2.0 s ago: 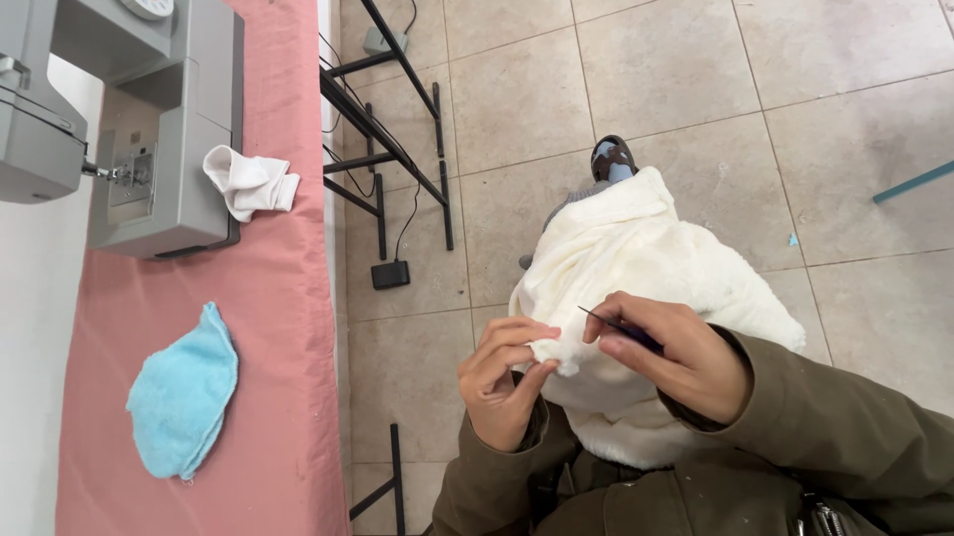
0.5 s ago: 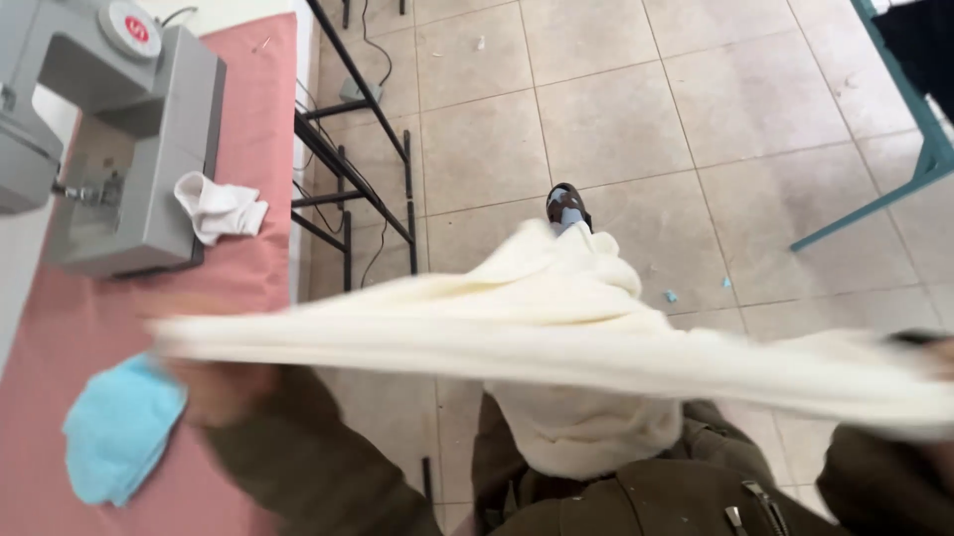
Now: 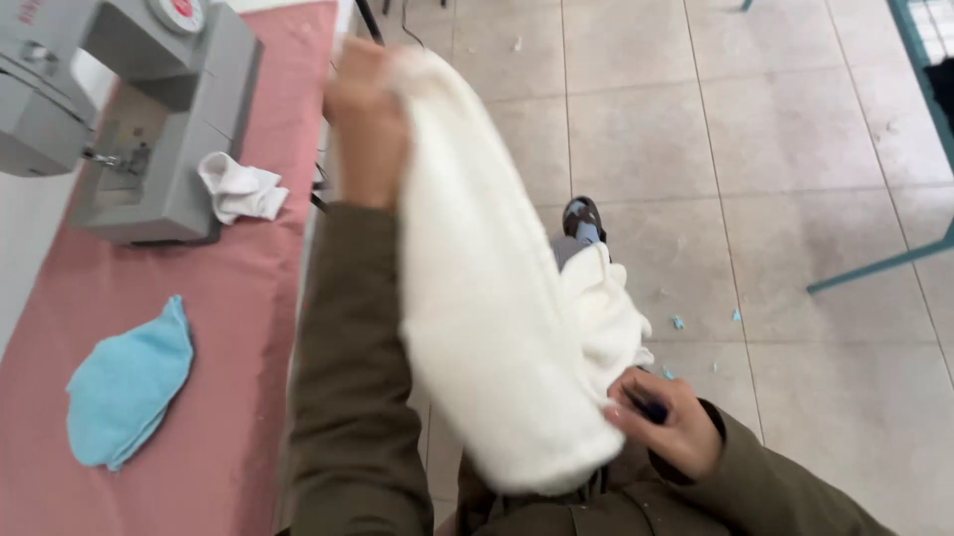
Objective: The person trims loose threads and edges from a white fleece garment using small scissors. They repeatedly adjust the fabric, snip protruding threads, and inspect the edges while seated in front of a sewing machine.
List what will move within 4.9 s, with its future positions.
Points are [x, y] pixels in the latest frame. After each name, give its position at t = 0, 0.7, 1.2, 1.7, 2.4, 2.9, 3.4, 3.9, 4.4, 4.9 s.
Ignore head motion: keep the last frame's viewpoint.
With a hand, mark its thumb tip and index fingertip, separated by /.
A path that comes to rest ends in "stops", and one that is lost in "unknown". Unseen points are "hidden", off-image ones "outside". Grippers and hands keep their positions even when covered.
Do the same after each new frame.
white fleece garment: [507, 305] [535, 317] stops
small purple-handled scissors: [645, 404] [642, 380] [629, 374] [641, 366] [651, 332] [631, 378] [633, 377] [634, 376] [625, 369] [639, 346]
left hand: [418, 130]/[434, 93] [597, 404]/[613, 392] [600, 384]/[602, 375] [597, 379]/[603, 368] [598, 377]/[602, 370] [592, 387]/[601, 372] [601, 386]/[608, 369] [598, 389]/[606, 373] stops
right hand: [606, 419]/[613, 415] [617, 385]/[618, 387] [601, 375]/[616, 354] [623, 367]/[620, 376] [642, 352]/[629, 346] [623, 388]/[626, 378] [625, 382]/[627, 377] [627, 380]/[627, 380] [631, 373]/[629, 393] [615, 359]/[619, 336]

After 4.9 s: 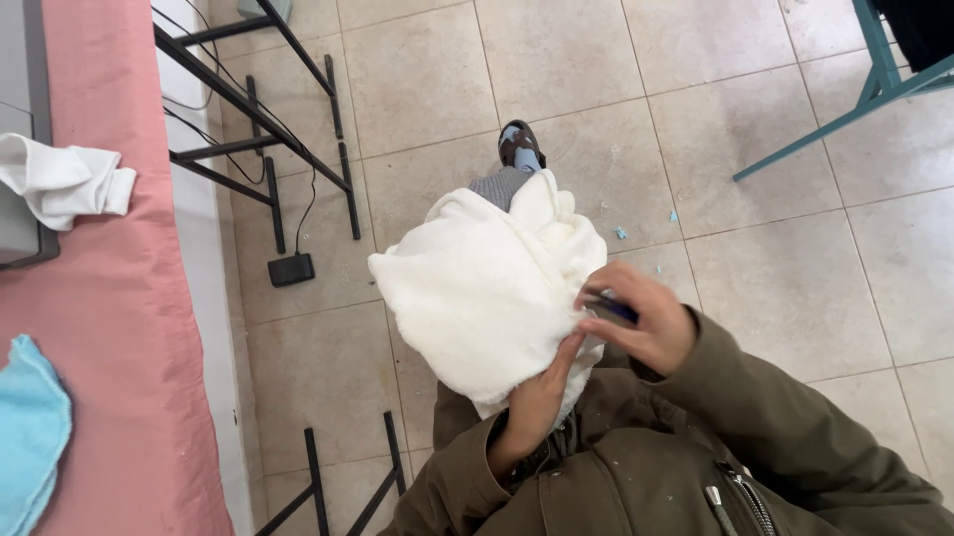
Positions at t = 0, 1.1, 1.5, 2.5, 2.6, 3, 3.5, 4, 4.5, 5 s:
small purple-handled scissors: [611, 307] [628, 307] [608, 336] [632, 302] [618, 305] [632, 315] [627, 336] [629, 338] [620, 332] [609, 328]
left hand: [567, 355]/[578, 326] [571, 336]/[580, 327] [583, 339]/[595, 331] [580, 335]/[592, 328] [579, 335]/[591, 323] [586, 334]/[601, 317] [590, 337]/[596, 312] stops
right hand: [587, 325]/[589, 298] [607, 316]/[605, 304] [598, 349]/[601, 329] [611, 315]/[607, 312] [605, 316]/[596, 312] [627, 324]/[620, 306] [619, 350]/[619, 337] [619, 345]/[614, 339] [615, 341]/[609, 342] [620, 333]/[615, 351]

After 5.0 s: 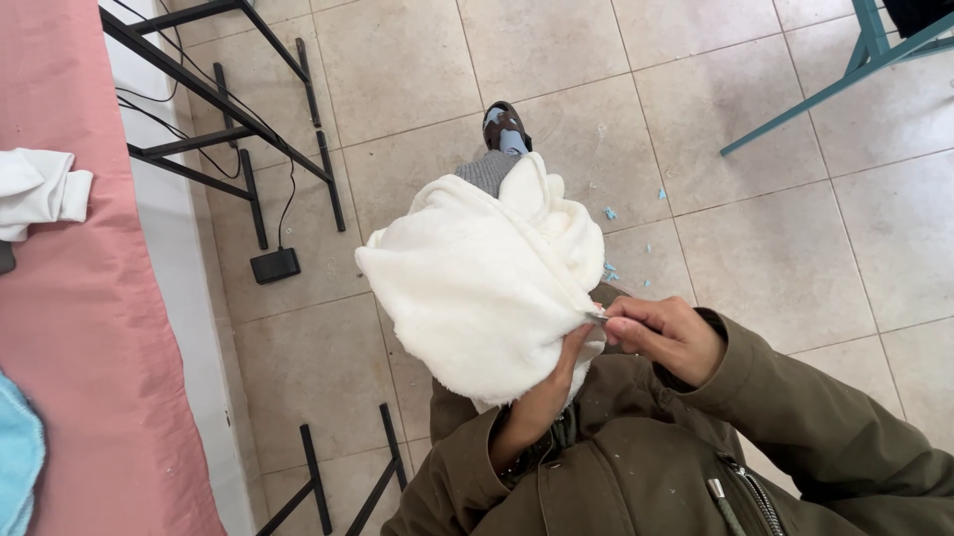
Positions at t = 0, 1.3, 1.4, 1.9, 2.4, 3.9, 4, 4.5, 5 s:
small purple-handled scissors: [605, 319] [620, 287] [615, 291] [615, 286] [616, 328] [618, 285] [620, 293] [613, 297] [607, 328]
left hand: [590, 330]/[596, 308] [564, 321]/[576, 305] [562, 323]/[573, 306] [563, 340]/[578, 315] [568, 328]/[576, 308] [571, 335]/[578, 312] [570, 330]/[581, 314] [560, 314]/[581, 311] [572, 323]/[579, 311]
right hand: [616, 323]/[612, 341] [599, 296]/[596, 293] [595, 299]/[593, 294] [591, 301]/[593, 291] [606, 335]/[604, 314] [594, 292]/[598, 283] [596, 296]/[599, 290] [600, 302]/[598, 296] [596, 342]/[600, 330]

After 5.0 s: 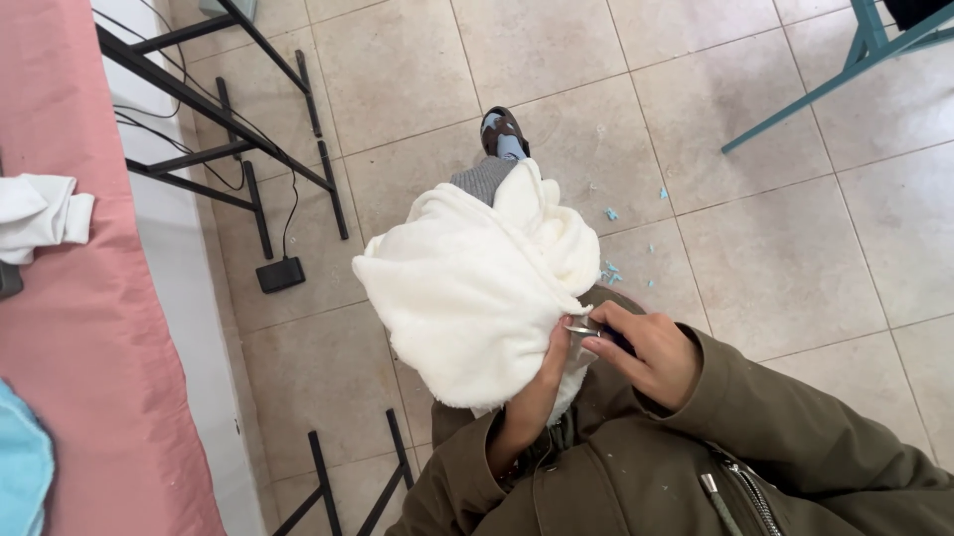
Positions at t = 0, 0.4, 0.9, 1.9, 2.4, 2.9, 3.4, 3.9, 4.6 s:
white fleece garment: [475, 283] [477, 285] [478, 291] [512, 326] [523, 337] [540, 334] [514, 399] [506, 350] [491, 361]
small purple-handled scissors: [599, 331] [593, 325] [593, 304] [620, 317] [682, 188] [624, 230] [563, 274] [644, 189] [521, 213]
left hand: [565, 325]/[573, 314] [569, 333]/[576, 316] [563, 333]/[570, 314] [526, 262]/[534, 237] [374, 354]/[335, 323] [435, 498]/[430, 462] [498, 315]/[485, 289] [412, 321]/[422, 308] [438, 400]/[445, 370]
right hand: [588, 345]/[593, 332] [583, 335]/[587, 331] [570, 322]/[575, 298] [591, 339]/[589, 319] [637, 211]/[620, 203] [668, 135]/[666, 134] [528, 291]/[517, 275] [607, 210]/[600, 205] [489, 213]/[478, 202]

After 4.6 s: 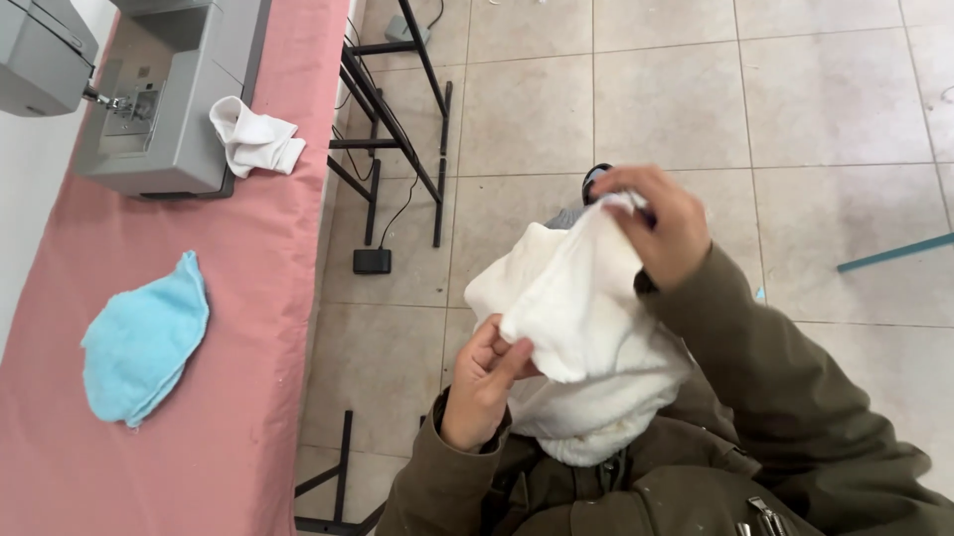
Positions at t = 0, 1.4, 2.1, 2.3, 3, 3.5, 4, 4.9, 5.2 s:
white fleece garment: [584, 328] [652, 324] [587, 311] [588, 307] [587, 297] [587, 301] [589, 306] [592, 325] [592, 326]
small purple-handled scissors: [644, 213] hidden [708, 332] [699, 345] [652, 296] [650, 319] [647, 382] [664, 303] [657, 310]
left hand: [531, 348]/[540, 329] [490, 396]/[503, 385] [588, 349]/[581, 313] [589, 355]/[587, 341] [593, 326]/[593, 312] [612, 374]/[597, 364] [578, 365]/[570, 310] [605, 356]/[588, 345] [607, 358]/[599, 348]
right hand: [617, 208]/[611, 196] [931, 329]/[946, 304] [679, 345]/[686, 329] [659, 336]/[665, 300] [625, 308]/[627, 300] [631, 330]/[625, 325] [618, 392]/[611, 382] [624, 320]/[621, 303] [621, 319]/[616, 304]

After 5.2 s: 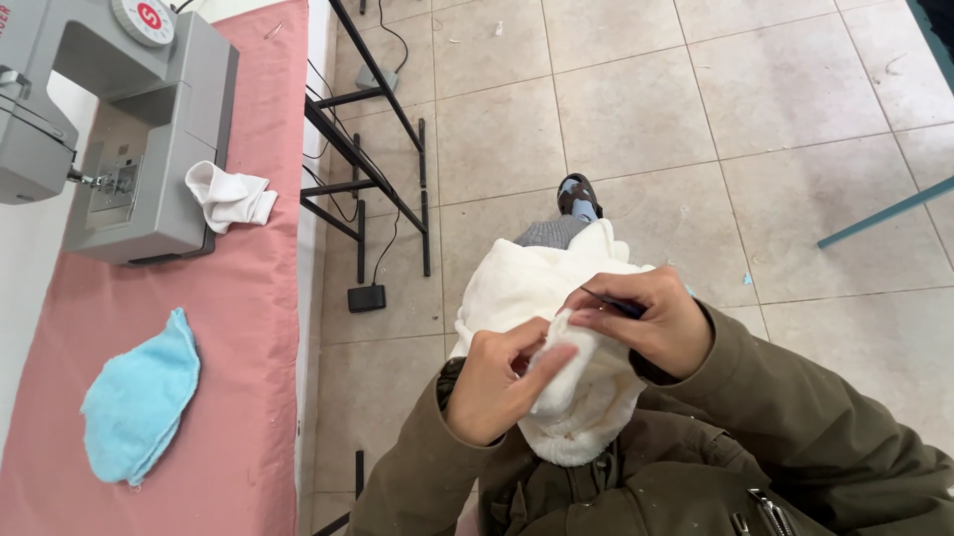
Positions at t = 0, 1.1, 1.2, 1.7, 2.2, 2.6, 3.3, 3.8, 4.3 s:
white fleece garment: [555, 328] [606, 262] [615, 269] [543, 331] [547, 301] [527, 317] [206, 282] [264, 362] [259, 399]
small purple-handled scissors: [614, 304] hidden hidden hidden [616, 250] [598, 242] [456, 211] [332, 184] [477, 301]
left hand: [570, 356]/[565, 347] [542, 499]/[555, 489] [596, 452]/[610, 442] [630, 477]/[641, 449] [556, 378]/[567, 379] [479, 364]/[478, 359] [133, 469]/[114, 468] [325, 395]/[335, 401] [468, 342]/[440, 335]
right hand: [581, 317]/[575, 304] [661, 74]/[654, 68] [576, 66]/[567, 64] [446, 231]/[403, 221] [593, 275]/[600, 232] [571, 275]/[579, 229] [167, 205]/[158, 204] [324, 210]/[315, 212] [461, 288]/[451, 310]

